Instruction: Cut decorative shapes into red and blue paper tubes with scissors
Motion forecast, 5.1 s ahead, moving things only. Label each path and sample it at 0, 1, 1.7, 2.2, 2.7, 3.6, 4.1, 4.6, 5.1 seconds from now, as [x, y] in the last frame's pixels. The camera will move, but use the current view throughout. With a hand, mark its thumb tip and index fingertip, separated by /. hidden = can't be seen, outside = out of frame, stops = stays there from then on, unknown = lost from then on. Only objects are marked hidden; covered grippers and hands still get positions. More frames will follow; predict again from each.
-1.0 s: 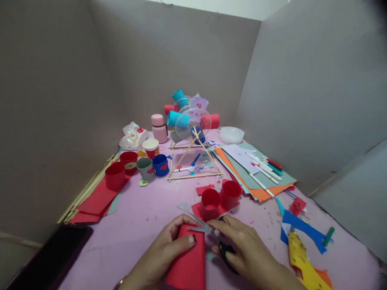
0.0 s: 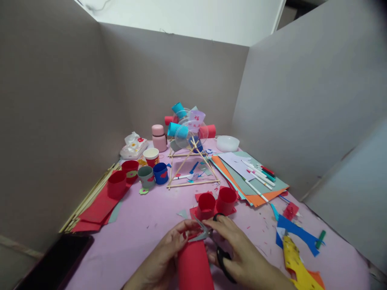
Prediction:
black-handled scissors: [213, 238] [221, 240] [225, 237] [223, 224] [219, 228] [228, 220] [228, 220] [224, 226] [227, 221]
red paper tube: [194, 263] [190, 241] [193, 236] [196, 235] [199, 233] [200, 235] [205, 226] [203, 247] [193, 238]
left hand: [190, 233]/[199, 224] [178, 272]/[187, 205] [184, 252]/[188, 214] [200, 256]/[184, 207] [190, 255]/[175, 205] [191, 242]/[184, 210] [189, 255]/[185, 208] [187, 244]/[196, 212] [195, 256]/[193, 213]
right hand: [214, 254]/[200, 223] [213, 258]/[202, 232] [222, 254]/[204, 227] [221, 248]/[206, 217] [218, 244]/[213, 221] [218, 228]/[221, 211] [218, 235]/[221, 212] [224, 249]/[216, 223] [218, 231]/[218, 212]

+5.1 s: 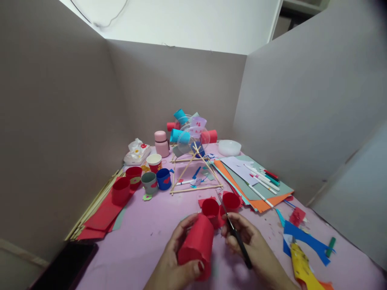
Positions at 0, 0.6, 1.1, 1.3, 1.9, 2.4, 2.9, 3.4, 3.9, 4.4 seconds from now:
black-handled scissors: [232, 227] [222, 264] [224, 269] [224, 270] [225, 272] [225, 272] [223, 261] [234, 240] [230, 236] [235, 242]
red paper tube: [197, 245] [192, 236] [197, 240] [197, 241] [198, 242] [199, 243] [199, 241] [195, 235] [188, 225] [188, 232]
left hand: [200, 263]/[197, 219] [205, 259]/[195, 215] [208, 261]/[201, 216] [209, 263]/[202, 216] [211, 267]/[203, 216] [211, 269]/[204, 218] [207, 262]/[200, 216] [204, 252]/[197, 214] [194, 239]/[177, 205] [191, 245]/[172, 216]
right hand: [222, 238]/[222, 218] [230, 287]/[215, 257] [232, 289]/[216, 262] outside/[214, 263] outside/[216, 269] outside/[219, 272] outside/[217, 276] [227, 259]/[215, 232] [229, 247]/[226, 223] [223, 255]/[220, 227]

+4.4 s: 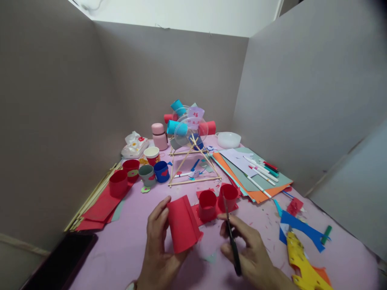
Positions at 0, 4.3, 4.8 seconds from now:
black-handled scissors: [230, 233] [233, 214] [230, 219]
red paper tube: [184, 224] [183, 202] [183, 202]
right hand: [219, 245]/[216, 219] [224, 219]/[228, 204] [220, 221]/[225, 206]

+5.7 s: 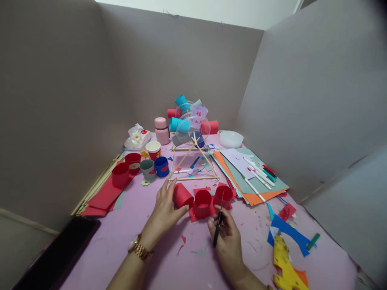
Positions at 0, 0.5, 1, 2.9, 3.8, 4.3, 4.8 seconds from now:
black-handled scissors: [220, 218] [224, 220] [227, 199] hidden [203, 196] [207, 198] [207, 200]
red paper tube: [183, 197] [184, 198] [197, 191] [183, 171] [186, 176] stops
left hand: [187, 204]/[178, 179] [175, 193]/[172, 180] [194, 195]/[185, 176] [178, 172]/[182, 155] [180, 175]/[184, 157] [187, 178]/[186, 159] [188, 177]/[189, 160]
right hand: [210, 221]/[215, 207] [209, 225]/[215, 207] [206, 211]/[219, 181] unknown

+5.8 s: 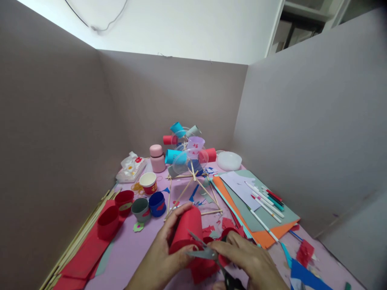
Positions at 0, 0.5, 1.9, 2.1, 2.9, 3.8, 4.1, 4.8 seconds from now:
black-handled scissors: [218, 261] [222, 260] [223, 258] [222, 252] outside outside outside outside
red paper tube: [187, 231] [190, 231] [190, 231] [191, 231] outside outside outside outside
left hand: [195, 245]/[190, 206] [197, 248]/[195, 223] [195, 243]/[194, 223] [193, 241]/[193, 215] outside/[194, 281] outside/[187, 276] outside/[199, 286] outside
right hand: [208, 289]/[204, 253] [215, 289]/[209, 252] [211, 284]/[219, 272] [214, 276]/[212, 255] outside outside outside unknown

